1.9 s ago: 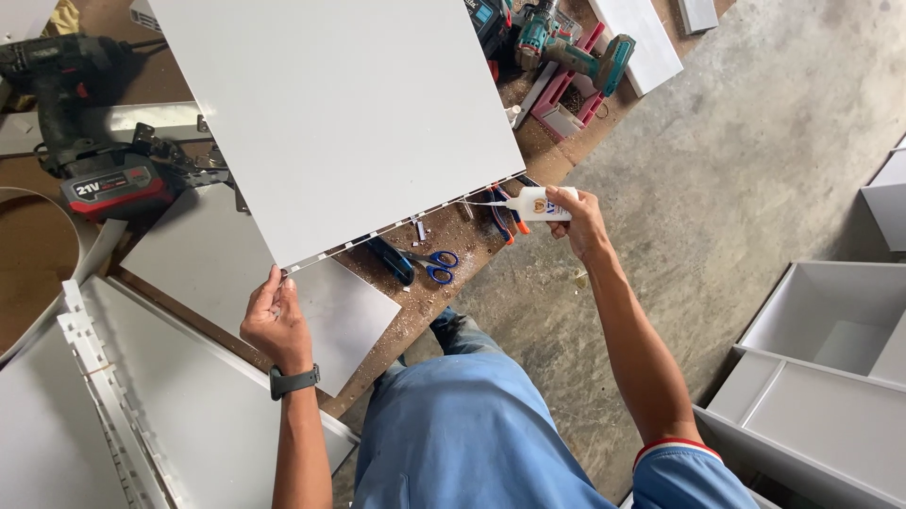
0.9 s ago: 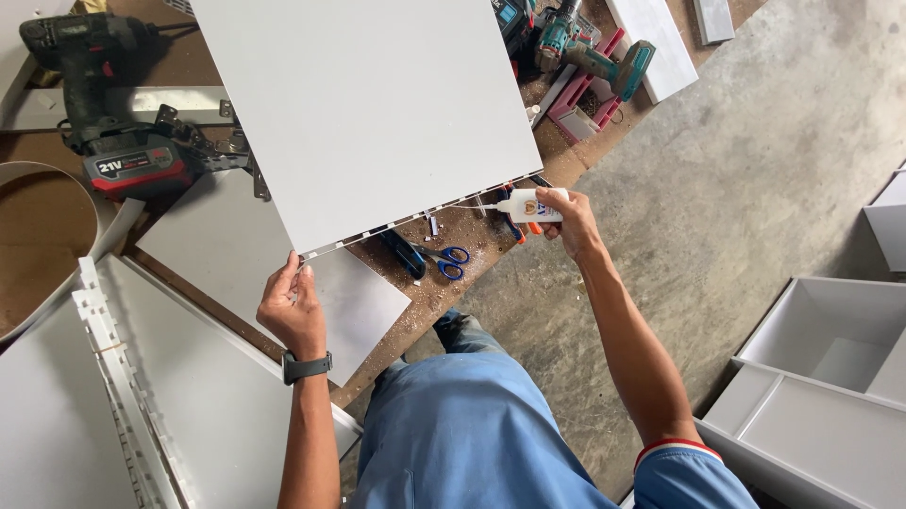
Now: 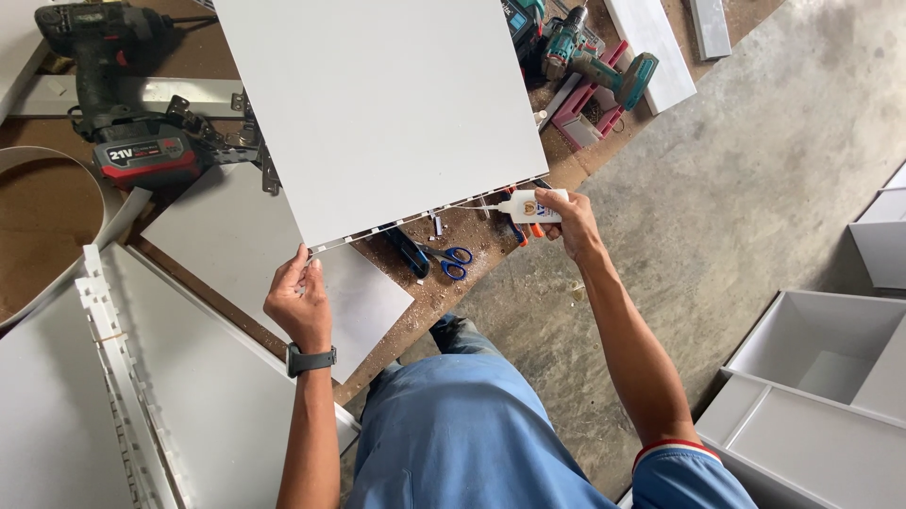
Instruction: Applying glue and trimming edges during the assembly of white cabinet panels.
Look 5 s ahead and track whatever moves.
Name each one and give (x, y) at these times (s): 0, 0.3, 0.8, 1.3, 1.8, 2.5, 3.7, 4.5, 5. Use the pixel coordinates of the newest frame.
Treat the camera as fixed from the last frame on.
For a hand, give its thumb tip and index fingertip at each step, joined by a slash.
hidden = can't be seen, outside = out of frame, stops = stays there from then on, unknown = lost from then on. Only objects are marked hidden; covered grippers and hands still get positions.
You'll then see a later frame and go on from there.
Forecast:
white glue bottle: (535, 206) (534, 209) (511, 214) (508, 216) (484, 219) (473, 221) (456, 227) (433, 230) (409, 235)
right hand: (542, 192)/(540, 205) (543, 193)/(539, 206) (519, 199)/(515, 209) (517, 200)/(514, 212) (493, 199)/(494, 213) (486, 203)/(486, 215) (471, 207)/(471, 219) (449, 211)/(451, 222) (424, 217)/(427, 224)

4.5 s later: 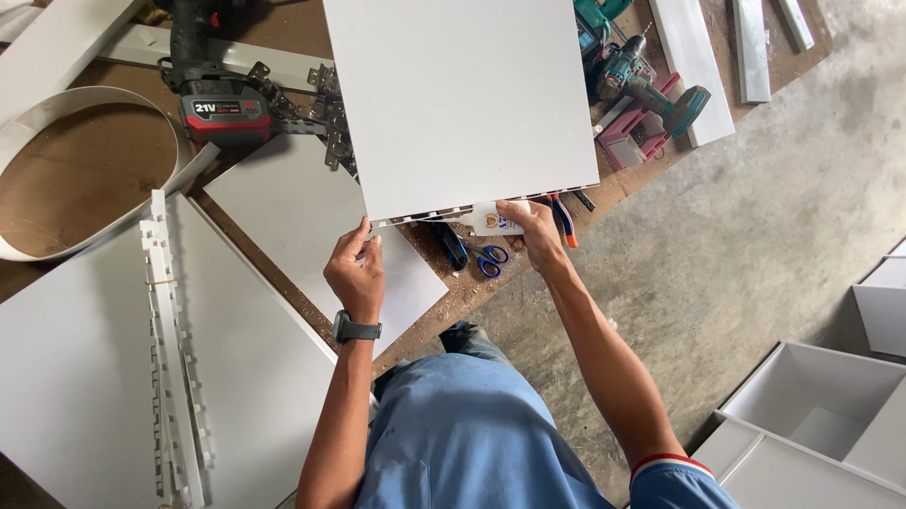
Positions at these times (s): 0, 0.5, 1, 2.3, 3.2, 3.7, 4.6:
white glue bottle: (495, 219) (474, 220) (473, 219) (448, 295) stops
large glossy white cabinet panel: (460, 91) (462, 88) (460, 87) (499, 82) (484, 77) (544, 81) (492, 83)
white notched edge strip: (483, 205) (483, 205) (482, 202) (528, 203) (520, 209) (546, 209) (514, 210)
left hand: (376, 238)/(367, 218) (379, 237)/(369, 218) (378, 237)/(368, 218) (489, 216)/(491, 212) (468, 215)/(468, 215) (382, 248)/(365, 209) (401, 241)/(385, 202)
right hand: (503, 207)/(500, 218) (479, 209)/(476, 217) (478, 207)/(477, 215) (445, 315)/(446, 269) (478, 319)/(465, 272) (606, 224)/(625, 183) (409, 245)/(417, 181)

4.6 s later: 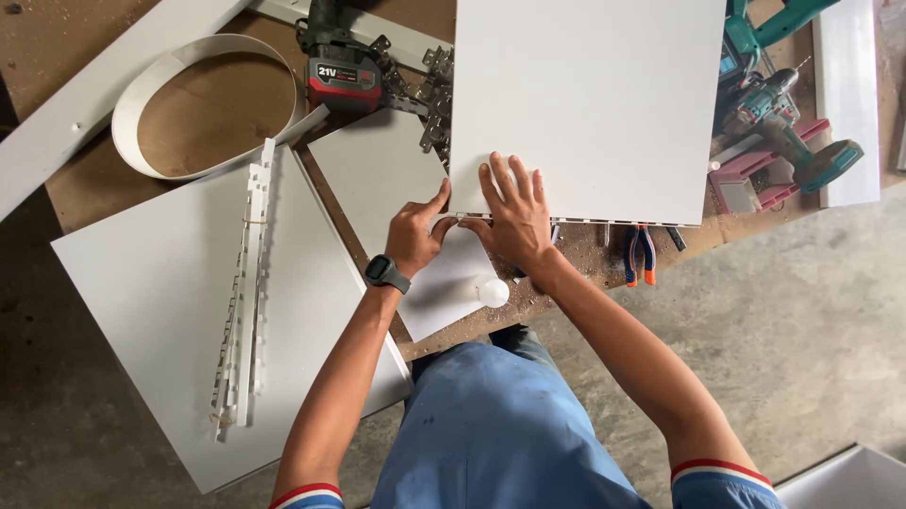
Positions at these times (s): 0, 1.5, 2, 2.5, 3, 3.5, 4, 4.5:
large glossy white cabinet panel: (585, 88) (585, 91) (587, 84) (578, 77) (572, 71) (572, 65) (568, 54) (561, 45)
white notched edge strip: (573, 221) (572, 217) (573, 222) (571, 216) (568, 215) (560, 216) (557, 211) hidden
left hand: (454, 222)/(449, 181) (450, 180)/(453, 197) (464, 178)/(459, 191) (457, 177)/(454, 186) (458, 175)/(455, 186) (456, 174)/(452, 184) stops
right hand: (460, 228)/(484, 168) (462, 213)/(478, 174) (459, 214)/(475, 177) (486, 213)/(506, 174) (519, 213)/(540, 184) (531, 211)/(571, 177) (544, 213)/(576, 176) (562, 216)/(600, 168)

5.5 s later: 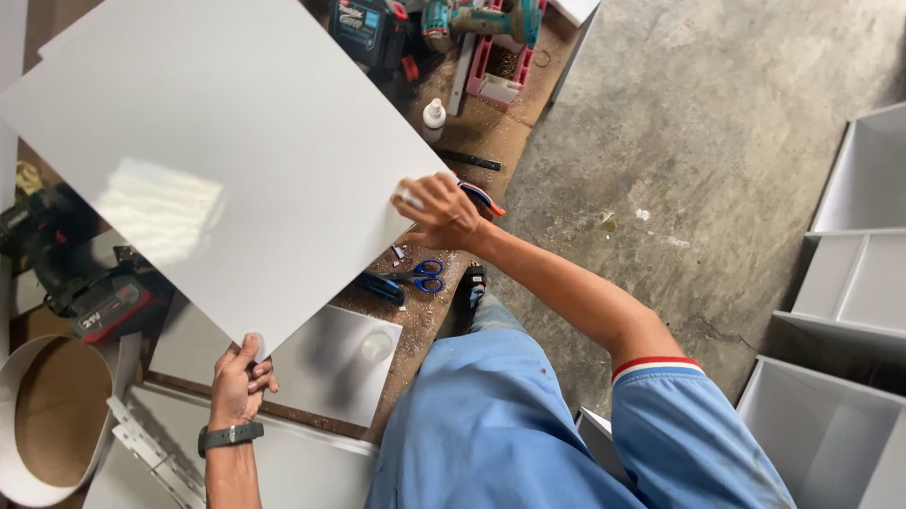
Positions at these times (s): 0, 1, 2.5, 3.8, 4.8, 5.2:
large glossy white cabinet panel: (234, 148) (215, 157) (254, 155) (247, 163) (299, 149) (426, 168)
left hand: (248, 333)/(262, 343) (244, 332)/(255, 345) (247, 336)/(266, 344) (267, 322)/(285, 316) (210, 271)/(188, 267) (234, 225)/(198, 222)
right hand: (402, 246)/(395, 201) (421, 217)/(410, 168) (467, 183)/(440, 173) (451, 154)/(447, 145) (422, 217)/(420, 203) (563, 241)/(542, 200)

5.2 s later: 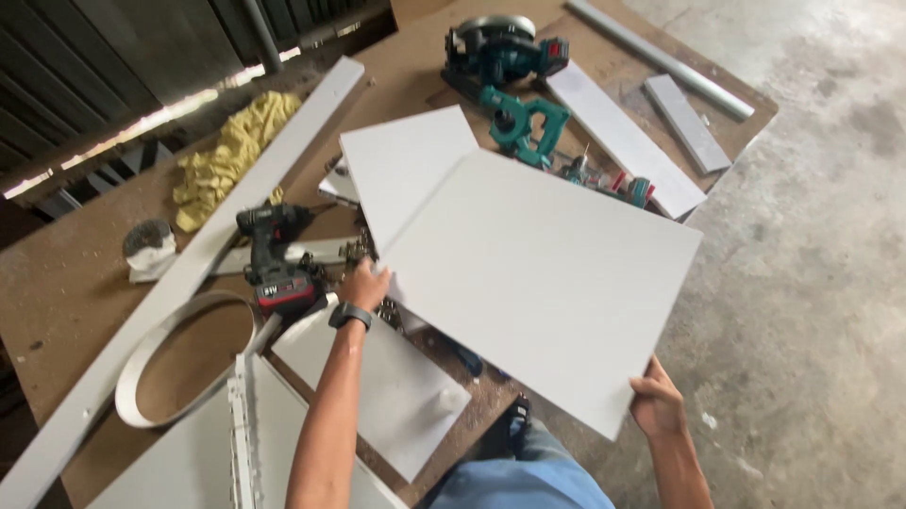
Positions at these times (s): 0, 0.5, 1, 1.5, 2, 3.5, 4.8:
large glossy white cabinet panel: (538, 280) (498, 259) (420, 316) (408, 273) (427, 246) (455, 226) (455, 226)
left hand: (388, 269)/(367, 259) (358, 339)/(362, 337) (473, 458)/(448, 451) (539, 344)/(511, 343) (535, 321)/(534, 319) (526, 427)/(522, 432) (382, 402)/(354, 383)
right hand: (635, 378)/(626, 340) (649, 295)/(625, 254) (546, 174)/(500, 188) (475, 167)/(462, 165) (535, 212)/(535, 196) (591, 287)/(574, 305) (592, 311)/(585, 307)

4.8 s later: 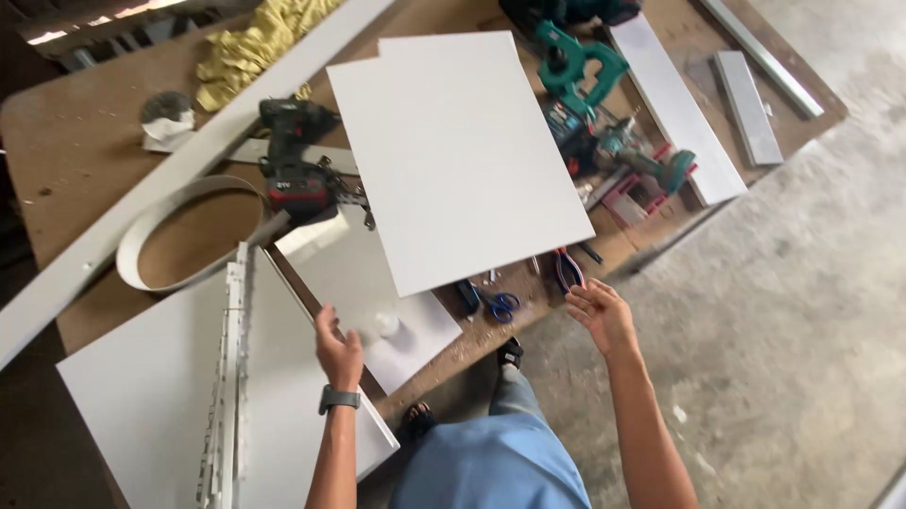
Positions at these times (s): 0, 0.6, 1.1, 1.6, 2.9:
large glossy white cabinet panel: (460, 163) (446, 194) (435, 174) outside outside
left hand: (353, 325)/(330, 299) (361, 258)/(372, 273) (327, 389)/(358, 392) outside outside
right hand: (587, 287)/(581, 282) (533, 261)/(522, 269) (587, 293)/(564, 274) unknown

